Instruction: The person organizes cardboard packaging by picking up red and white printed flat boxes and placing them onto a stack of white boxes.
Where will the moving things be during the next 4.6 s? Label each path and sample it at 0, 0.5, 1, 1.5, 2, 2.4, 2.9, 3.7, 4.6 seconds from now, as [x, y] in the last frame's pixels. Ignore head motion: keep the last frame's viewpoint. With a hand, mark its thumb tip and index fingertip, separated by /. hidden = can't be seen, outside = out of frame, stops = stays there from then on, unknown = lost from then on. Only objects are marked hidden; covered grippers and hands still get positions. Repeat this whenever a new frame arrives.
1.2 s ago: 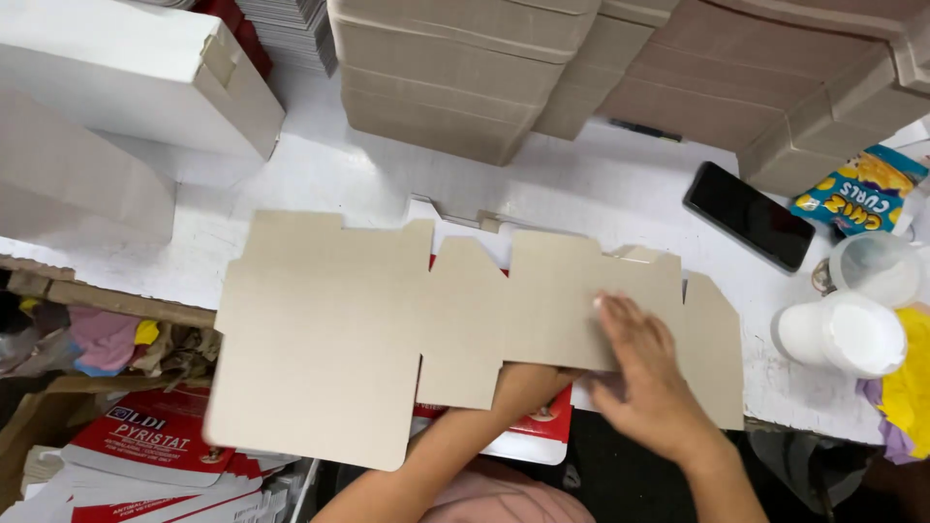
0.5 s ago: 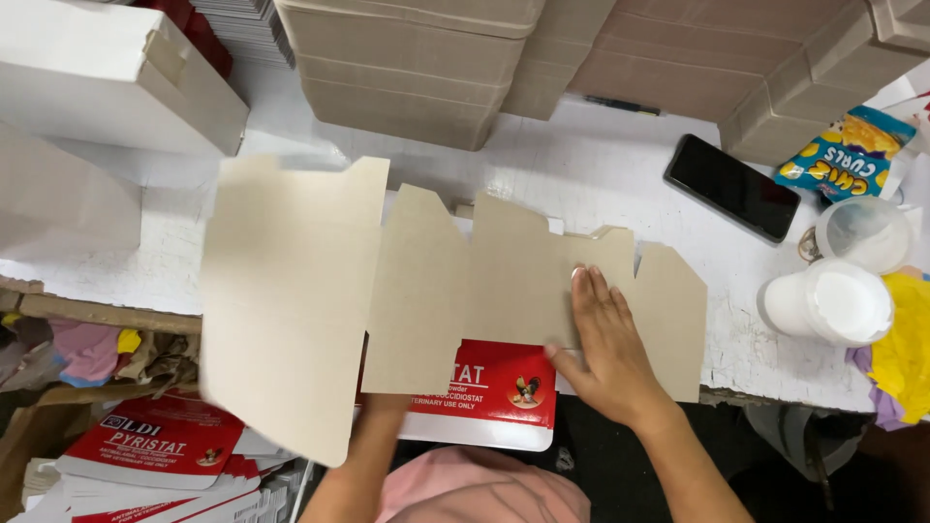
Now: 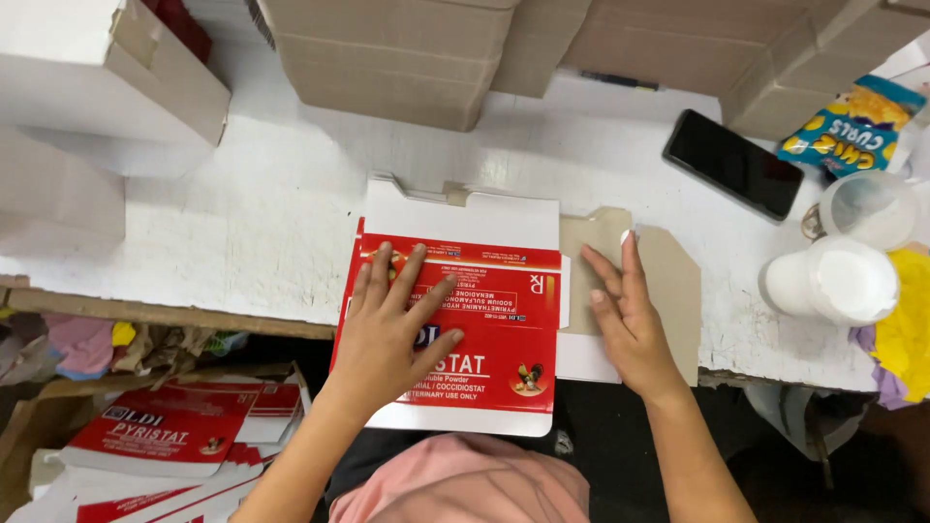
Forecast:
red and white printed flat carton: [501, 308] [507, 316] [506, 307] [506, 308] [502, 315] [498, 314] [497, 316] [486, 318] [476, 314]
left hand: [459, 337]/[451, 276] [465, 340]/[457, 279] [464, 353]/[461, 320] [473, 444]/[477, 336] [480, 453]/[476, 342] [481, 454]/[473, 345] [482, 455]/[474, 346] [470, 450]/[471, 348] [567, 340]/[570, 284]
right hand: [591, 300]/[631, 235] [580, 311]/[627, 237] [797, 312]/[848, 295] [814, 316]/[853, 290] [592, 304]/[584, 282] [590, 296]/[577, 280] [596, 329]/[577, 311] [592, 325]/[609, 272] [581, 325]/[613, 270]

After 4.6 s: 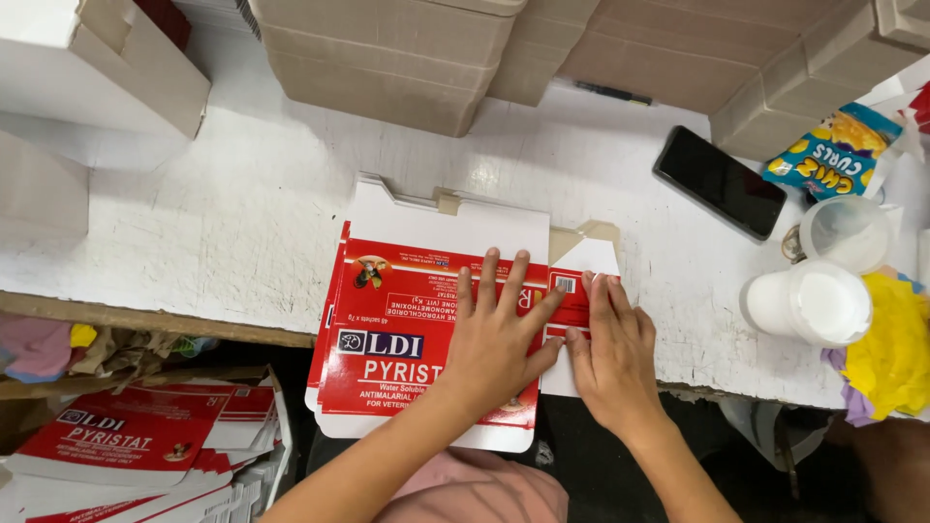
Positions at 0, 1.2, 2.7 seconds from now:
red and white printed flat carton: [465, 317] [448, 357] hidden
red and white printed flat carton: hidden [371, 156] [498, 309]
left hand: [556, 344]/[560, 288] [554, 344]/[556, 291] [448, 332]/[430, 270]
right hand: [571, 329]/[603, 275] [559, 267]/[556, 231] [595, 332]/[632, 258]

